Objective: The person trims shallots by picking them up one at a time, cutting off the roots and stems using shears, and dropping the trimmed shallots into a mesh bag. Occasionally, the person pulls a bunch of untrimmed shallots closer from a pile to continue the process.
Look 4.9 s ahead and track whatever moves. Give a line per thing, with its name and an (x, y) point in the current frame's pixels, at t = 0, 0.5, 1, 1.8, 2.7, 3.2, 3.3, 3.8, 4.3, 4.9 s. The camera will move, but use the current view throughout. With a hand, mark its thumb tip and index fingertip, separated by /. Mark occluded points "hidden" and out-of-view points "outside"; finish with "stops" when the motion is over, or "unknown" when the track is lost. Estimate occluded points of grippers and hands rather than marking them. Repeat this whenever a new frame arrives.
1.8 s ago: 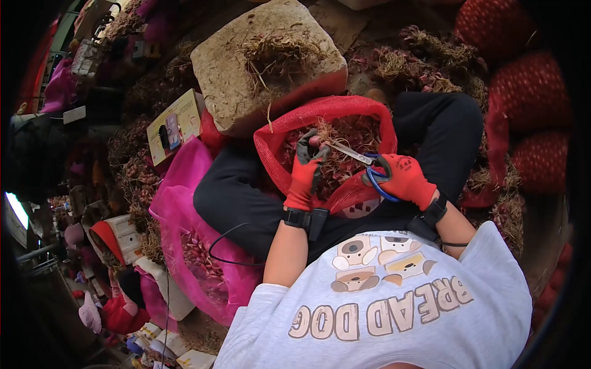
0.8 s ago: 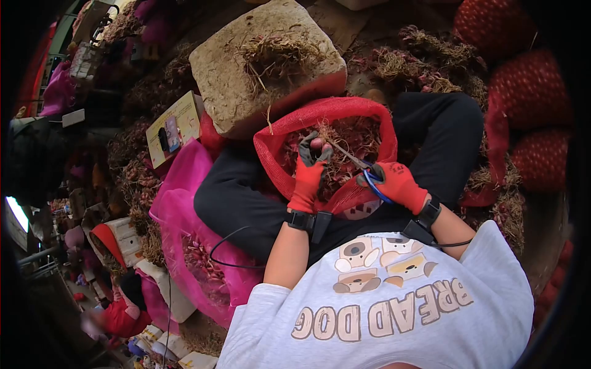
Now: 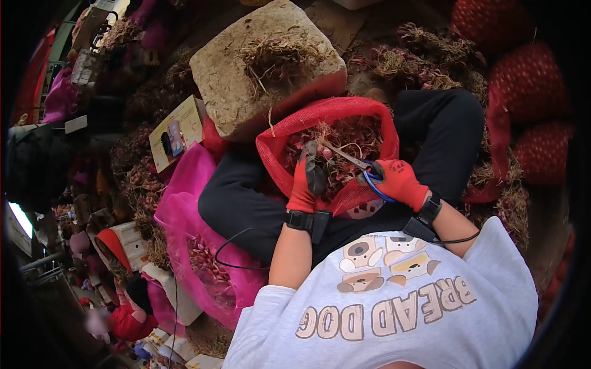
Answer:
blue-handled shears: (364, 166) (364, 166) (366, 163) (347, 132) (367, 156) (367, 161) (367, 157) stops
small cluster of shallots: (323, 149) (328, 149) (322, 144) (337, 151) (318, 148) (322, 150) (323, 146) (314, 145) (319, 146) (320, 149)
left hand: (312, 145)/(321, 149) (317, 147)/(321, 146) (316, 147)/(319, 137) (336, 158)/(326, 137) (298, 143)/(313, 143) (304, 146)/(318, 143) (306, 147)/(316, 140) (320, 149)/(316, 134) (319, 149)/(317, 134) (306, 146)/(321, 140)
right hand: (361, 181)/(378, 178) (363, 178)/(376, 174) (365, 179)/(381, 170) (342, 148)/(344, 143) (371, 172)/(379, 155) (370, 174)/(378, 167) (367, 173)/(373, 169) (369, 174)/(380, 160) (370, 171)/(382, 165) (364, 168)/(375, 163)

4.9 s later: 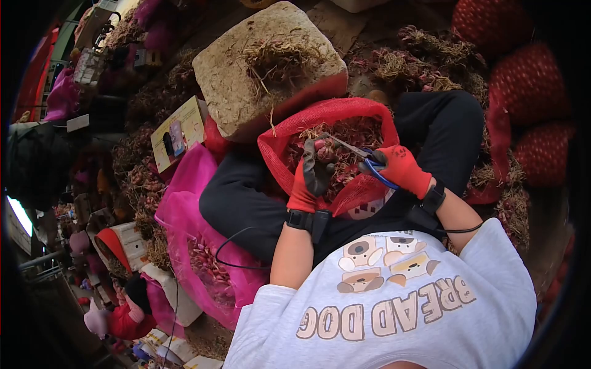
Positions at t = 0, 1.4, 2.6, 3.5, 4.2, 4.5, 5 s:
blue-handled shears: (365, 155) (364, 166) (342, 131) (348, 130) (342, 123) (348, 123) (339, 131)
small cluster of shallots: (321, 149) (314, 149) (328, 162) (334, 157) (335, 156) (335, 151) (338, 158)
left hand: (307, 146)/(322, 139) (298, 144)/(320, 143) (315, 149)/(328, 153) (328, 156)/(334, 150) (334, 155)/(336, 147) (335, 157)/(335, 148) (338, 160)/(340, 151)
right hand: (365, 168)/(375, 163) (366, 179)/(372, 173) (338, 155)/(333, 147) (342, 149)/(337, 141) (344, 143)/(341, 134) (346, 141)/(344, 132) (339, 152)/(333, 145)

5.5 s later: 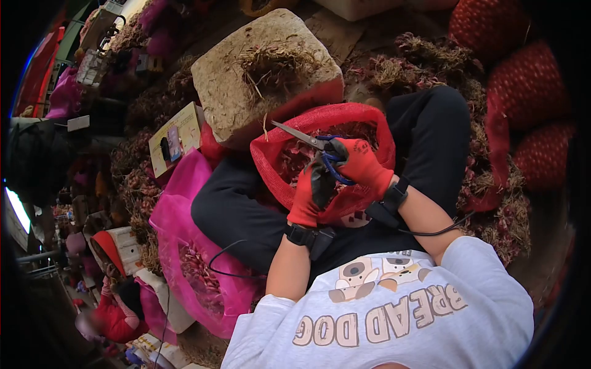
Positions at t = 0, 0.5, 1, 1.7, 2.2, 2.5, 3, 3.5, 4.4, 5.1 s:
blue-handled shears: (319, 145) (348, 117) (348, 119) (351, 125) (341, 135) (342, 135) (345, 131) (342, 125) (343, 148) (343, 153)
small cluster of shallots: (323, 164) (331, 146) (330, 163) (331, 161) (325, 159) (332, 160) (331, 157) (318, 157) (296, 158) (299, 158)
left hand: (325, 163)/(334, 154) (329, 160)/(321, 136) (321, 153)/(334, 157) (326, 161)/(330, 143) (322, 161)/(327, 157) (333, 165)/(336, 153) (331, 160)/(336, 149) (321, 162)/(319, 144) (279, 150)/(289, 138) (286, 151)/(290, 142)
right hand: (329, 159)/(324, 145) (348, 142)/(336, 139) (347, 138)/(338, 136) (351, 138)/(341, 139) (339, 152)/(336, 146) (339, 150)/(336, 144) (343, 151)/(339, 147) (342, 142)/(340, 133) (353, 159)/(358, 145) (350, 163)/(360, 152)

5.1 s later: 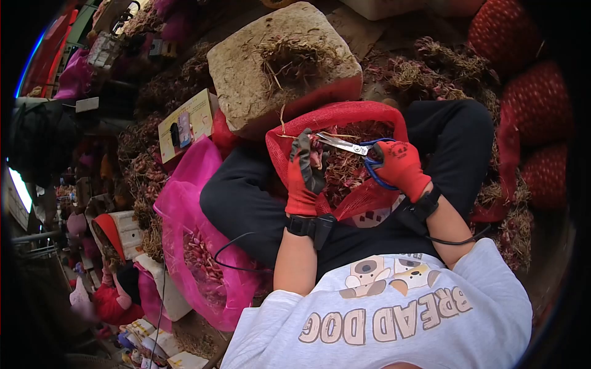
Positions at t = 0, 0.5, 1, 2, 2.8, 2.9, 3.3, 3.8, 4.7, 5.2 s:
blue-handled shears: (361, 150) (371, 140) (364, 152) (336, 144) (360, 131) (378, 113) (385, 110) (356, 116) (361, 139) (355, 131)
small cluster of shallots: (316, 152) (320, 150) (315, 151) (334, 160) (339, 157) (324, 159) (327, 154) (326, 145) (343, 152) (345, 158)
left hand: (303, 144)/(308, 135) (302, 142)/(312, 133) (305, 146)/(313, 135) (335, 156)/(344, 150) (323, 147)/(335, 143) (323, 152)/(328, 145) (339, 160)/(324, 140) (328, 155)/(328, 139) (345, 162)/(350, 155) (344, 161)/(349, 156)
right hand: (367, 162)/(378, 151) (373, 153)/(379, 148) (367, 164)/(375, 154) (348, 153)/(352, 139) (357, 144)/(354, 138) (373, 131)/(369, 131) (381, 129)/(366, 126) (352, 141)/(348, 132) (352, 155)/(347, 139) (351, 150)/(351, 138)

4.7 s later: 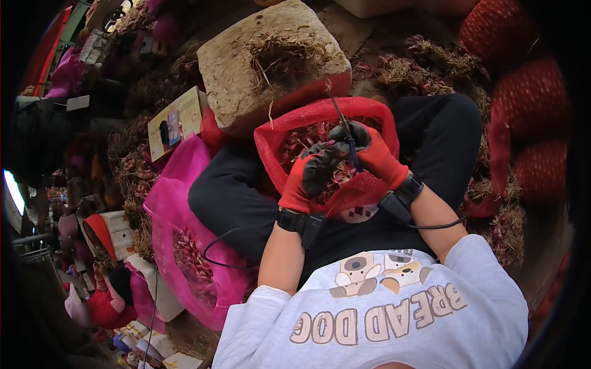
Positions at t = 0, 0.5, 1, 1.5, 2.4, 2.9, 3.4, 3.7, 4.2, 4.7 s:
blue-handled shears: (348, 134) (342, 126) (365, 114) (353, 117) (350, 149) (363, 145) (365, 131) (331, 135) (349, 126) (354, 125)
small cluster of shallots: (331, 147) (333, 153) (319, 146) (319, 140) (296, 133) (301, 139) (315, 136) (325, 149) (333, 140) (333, 139)
left hand: (332, 157)/(338, 150) (332, 157)/(337, 152) (323, 146)/(321, 135) (323, 154)/(315, 132) (290, 145)/(282, 123) (296, 145)/(293, 125) (314, 146)/(310, 125) (327, 149)/(329, 138) (332, 148)/(334, 139) (335, 152)/(331, 131)
right hand: (339, 150)/(335, 134) (339, 145)/(339, 133) (357, 130)/(351, 123) (356, 132)/(358, 121) (353, 165)/(356, 152) (367, 158)/(376, 149) (361, 151)/(363, 139) (337, 149)/(338, 135) (341, 141)/(338, 133) (344, 139)/(340, 131)

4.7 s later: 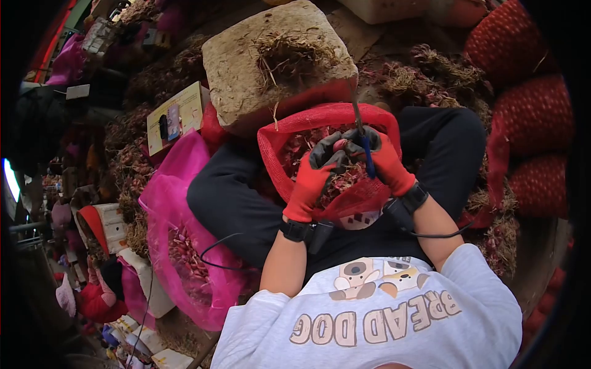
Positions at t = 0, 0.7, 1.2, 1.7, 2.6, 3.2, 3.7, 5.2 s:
blue-handled shears: (362, 133) (355, 150) (358, 156) (356, 138) (385, 157) (385, 160) (383, 159) (350, 142)
small cluster of shallots: (340, 146) (309, 139) (315, 142) (336, 150) (331, 156) (333, 159) (329, 155) (337, 159)
left hand: (341, 159)/(338, 138) (318, 149)/(304, 131) (309, 144)/(307, 133) (325, 149)/(333, 145) (321, 151)/(332, 150) (326, 150)/(335, 153) (319, 151)/(328, 148) (329, 153)/(341, 155)
right hand: (351, 146)/(347, 138) (356, 164)/(366, 155) (356, 168)/(363, 160) (348, 151)/(348, 146) (402, 167)/(405, 151) (405, 170)/(406, 155) (393, 173)/(402, 159) (347, 154)/(345, 142)

